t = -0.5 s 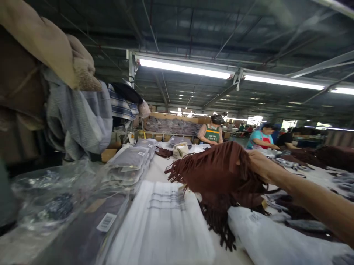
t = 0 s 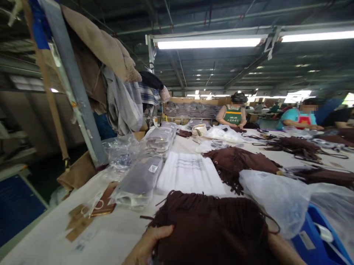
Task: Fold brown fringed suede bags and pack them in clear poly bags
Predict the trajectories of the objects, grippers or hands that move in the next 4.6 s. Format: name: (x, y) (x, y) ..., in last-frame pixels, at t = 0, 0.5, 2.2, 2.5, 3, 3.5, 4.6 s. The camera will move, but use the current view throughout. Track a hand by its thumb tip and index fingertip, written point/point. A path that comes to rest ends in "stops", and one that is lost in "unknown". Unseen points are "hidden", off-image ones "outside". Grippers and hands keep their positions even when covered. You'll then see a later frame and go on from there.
brown fringed suede bag: (210, 230) (204, 232) (199, 242) (198, 243) (212, 228) (210, 254) (196, 241)
left hand: (172, 223)/(177, 221) (187, 204)/(179, 198) outside/(193, 229) outside/(183, 248) (151, 198)/(159, 204) (142, 216)/(144, 223) unknown

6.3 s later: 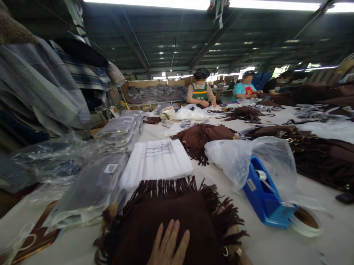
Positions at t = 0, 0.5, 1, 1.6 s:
brown fringed suede bag: (166, 225) (159, 229) (170, 219) (166, 225)
left hand: (178, 255)/(188, 235) (181, 256)/(186, 245) (180, 250)/(183, 241) (79, 258)/(91, 253)
right hand: (198, 209)/(198, 197) (173, 211)/(179, 196) (192, 219)/(183, 211) (191, 219)/(182, 213)

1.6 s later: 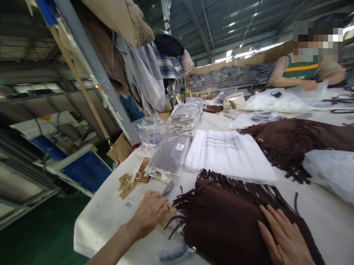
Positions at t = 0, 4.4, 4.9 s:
left hand: (167, 204)/(170, 204) (178, 253)/(180, 233) (181, 255)/(180, 229)

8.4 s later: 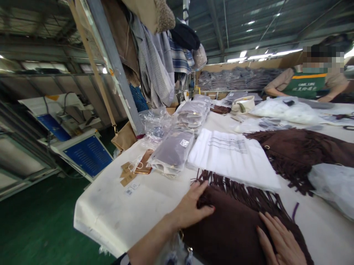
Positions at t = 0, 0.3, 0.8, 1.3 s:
brown fringed suede bag: (235, 227) (239, 228) (249, 237) (245, 220)
left hand: (214, 211)/(207, 185) (240, 240)/(228, 200) (238, 221)/(239, 198) (213, 176)/(215, 188)
right hand: (270, 247)/(254, 230) (269, 246)/(255, 230) (302, 243)/(297, 217) (289, 212)/(275, 217)

